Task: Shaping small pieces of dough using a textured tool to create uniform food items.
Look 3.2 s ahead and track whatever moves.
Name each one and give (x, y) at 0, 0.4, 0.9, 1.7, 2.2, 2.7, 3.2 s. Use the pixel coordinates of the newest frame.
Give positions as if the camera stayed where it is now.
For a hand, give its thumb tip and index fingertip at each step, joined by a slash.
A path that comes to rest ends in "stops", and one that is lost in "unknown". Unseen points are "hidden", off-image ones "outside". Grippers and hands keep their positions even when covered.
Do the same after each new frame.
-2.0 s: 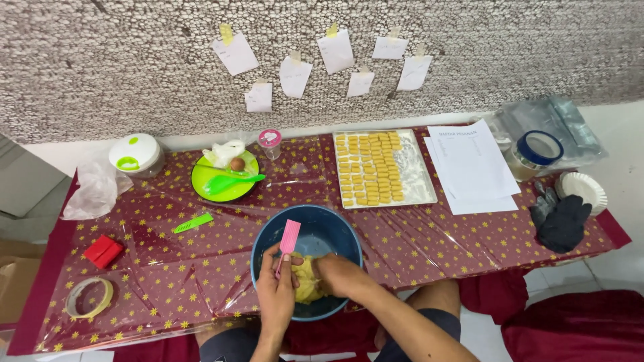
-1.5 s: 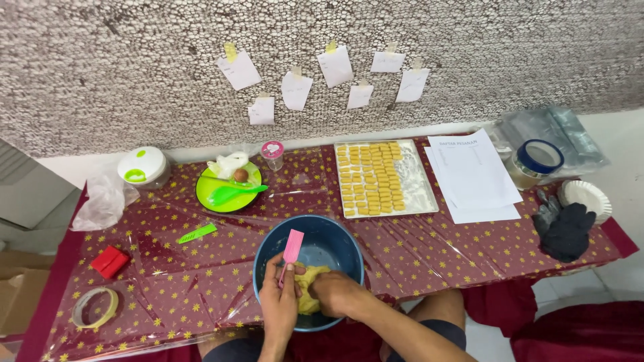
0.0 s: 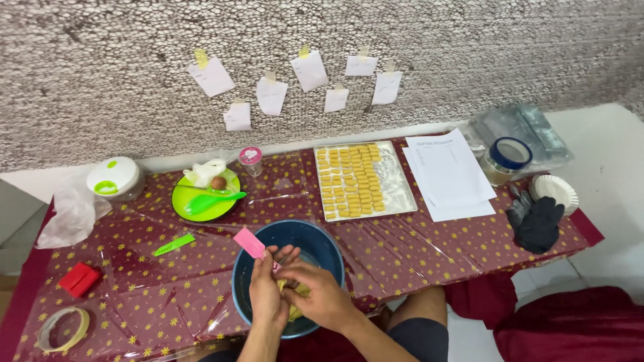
pink ridged shaping tool: (252, 245) (266, 255) (269, 263) (276, 263) (273, 263) (283, 267) (282, 266)
small piece of yellow dough: (289, 286) (290, 279) (296, 277) (303, 274) (299, 273) (302, 281) (306, 280)
left hand: (266, 253)/(276, 250) (276, 265)/(277, 278) (284, 281)/(288, 282) (277, 278)/(280, 269) (282, 275)/(286, 288) (290, 280)/(282, 298) (281, 288)/(282, 281)
right hand: (280, 293)/(272, 277) (288, 283)/(284, 276) (287, 284)/(287, 276) (293, 278)/(294, 277) (295, 279)/(292, 270) (292, 286)/(290, 282) (297, 287)/(299, 279)

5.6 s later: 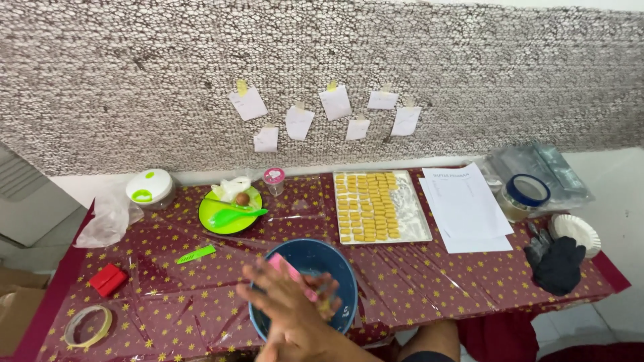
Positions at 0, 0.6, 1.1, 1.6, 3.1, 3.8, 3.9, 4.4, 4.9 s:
pink ridged shaping tool: hidden (283, 274) (279, 275) (276, 275) (274, 256) (300, 272) (276, 266) (292, 272) (277, 262)
right hand: (271, 349)/(242, 286) outside/(233, 301) outside/(222, 325) (254, 354)/(234, 290) (256, 350)/(225, 290) (258, 347)/(235, 283) outside/(225, 306) (260, 351)/(236, 284) (256, 354)/(233, 290)

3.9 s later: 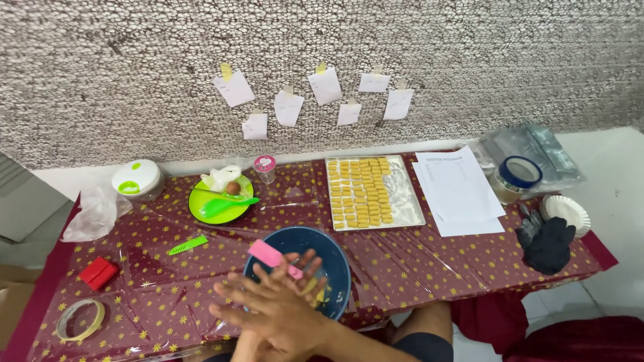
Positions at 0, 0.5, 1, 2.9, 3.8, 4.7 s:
pink ridged shaping tool: (271, 256) (286, 262) (271, 252) (273, 254) (275, 257) (289, 264)
left hand: (260, 270)/(297, 258) (273, 277)/(295, 261) (281, 256)/(292, 254) (272, 258)/(306, 270) (274, 293)/(270, 263) (289, 281)/(290, 287)
right hand: (250, 357)/(218, 299) (254, 343)/(228, 277) (251, 345)/(225, 282) (248, 346)/(219, 284) (286, 272)/(254, 249) (300, 279)/(295, 266)

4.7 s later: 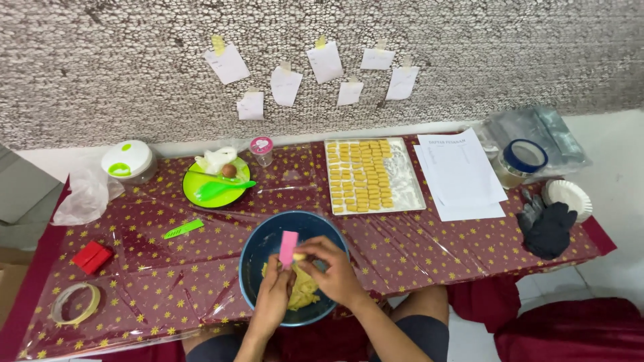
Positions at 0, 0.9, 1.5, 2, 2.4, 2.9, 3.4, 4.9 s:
pink ridged shaping tool: (288, 248) (302, 251) (301, 252) (301, 251) (303, 250) stops
left hand: (288, 265)/(289, 270) (295, 261)/(303, 272) (294, 261)/(304, 263) (295, 263)/(305, 263) (299, 263)/(308, 262) (300, 265)/(311, 264) (298, 263)/(306, 269) (302, 267)/(309, 268)
right hand: (299, 263)/(294, 250) (299, 265)/(297, 244) (298, 267)/(296, 245) (299, 265)/(296, 247) (300, 260)/(299, 249) (301, 258)/(304, 251) (301, 261)/(297, 237) (300, 256)/(298, 247)

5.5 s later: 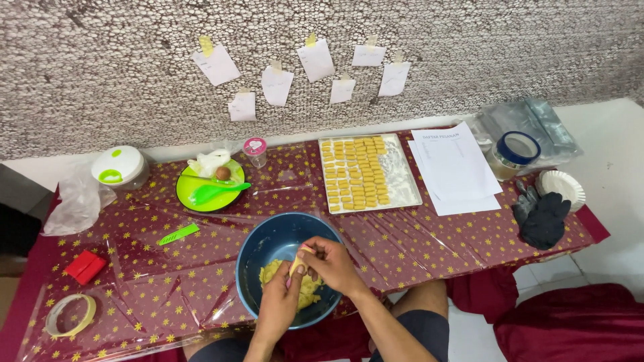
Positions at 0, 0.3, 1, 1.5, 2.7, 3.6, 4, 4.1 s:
pink ridged shaping tool: (304, 251) (303, 254) (298, 256) (298, 263) (295, 254) (296, 258) stops
left hand: (300, 268)/(304, 276) (301, 270)/(304, 274) (296, 266)/(300, 277) (303, 269)/(304, 277) (289, 260)/(295, 277) (292, 262)/(297, 279) (299, 265)/(302, 279) (299, 265)/(301, 279)
right hand: (298, 254)/(297, 256) (295, 254)/(301, 260) (300, 258)/(294, 246) (299, 253)/(297, 258) (297, 269)/(289, 240) (304, 258)/(293, 242) (303, 252)/(298, 253) (303, 252)/(298, 253)

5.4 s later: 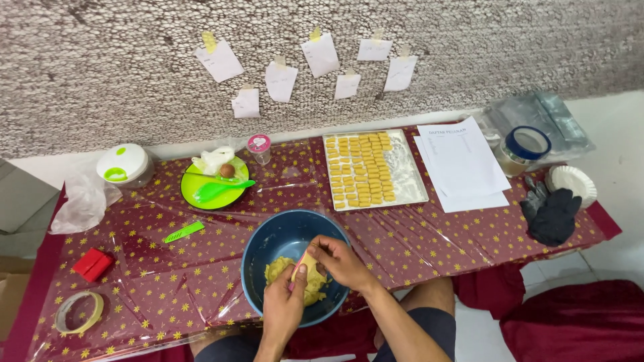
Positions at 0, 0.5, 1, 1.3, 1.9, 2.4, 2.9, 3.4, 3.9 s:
pink ridged shaping tool: (299, 264) (293, 252) (299, 251) (299, 252) (306, 251) (305, 256) (298, 263) (299, 260) (301, 258)
small piece of yellow dough: (306, 264) (292, 256) (296, 255) (298, 256) (303, 256) (307, 258) (303, 255) (301, 254) (305, 247)
left hand: (303, 267)/(302, 288) (287, 260)/(299, 273) (299, 263)/(303, 270) (289, 261)/(296, 275) (297, 262)/(308, 272) (302, 265)/(313, 272) (284, 257)/(298, 274) (282, 256)/(297, 277) (285, 257)/(304, 280)
right hand: (307, 250)/(310, 260) (304, 286)/(302, 287) (304, 247)/(297, 247) (300, 257)/(300, 258) (300, 256)/(302, 258) (301, 249)/(307, 260) (297, 260)/(301, 255) (294, 264)/(297, 257) (295, 258)/(300, 238)

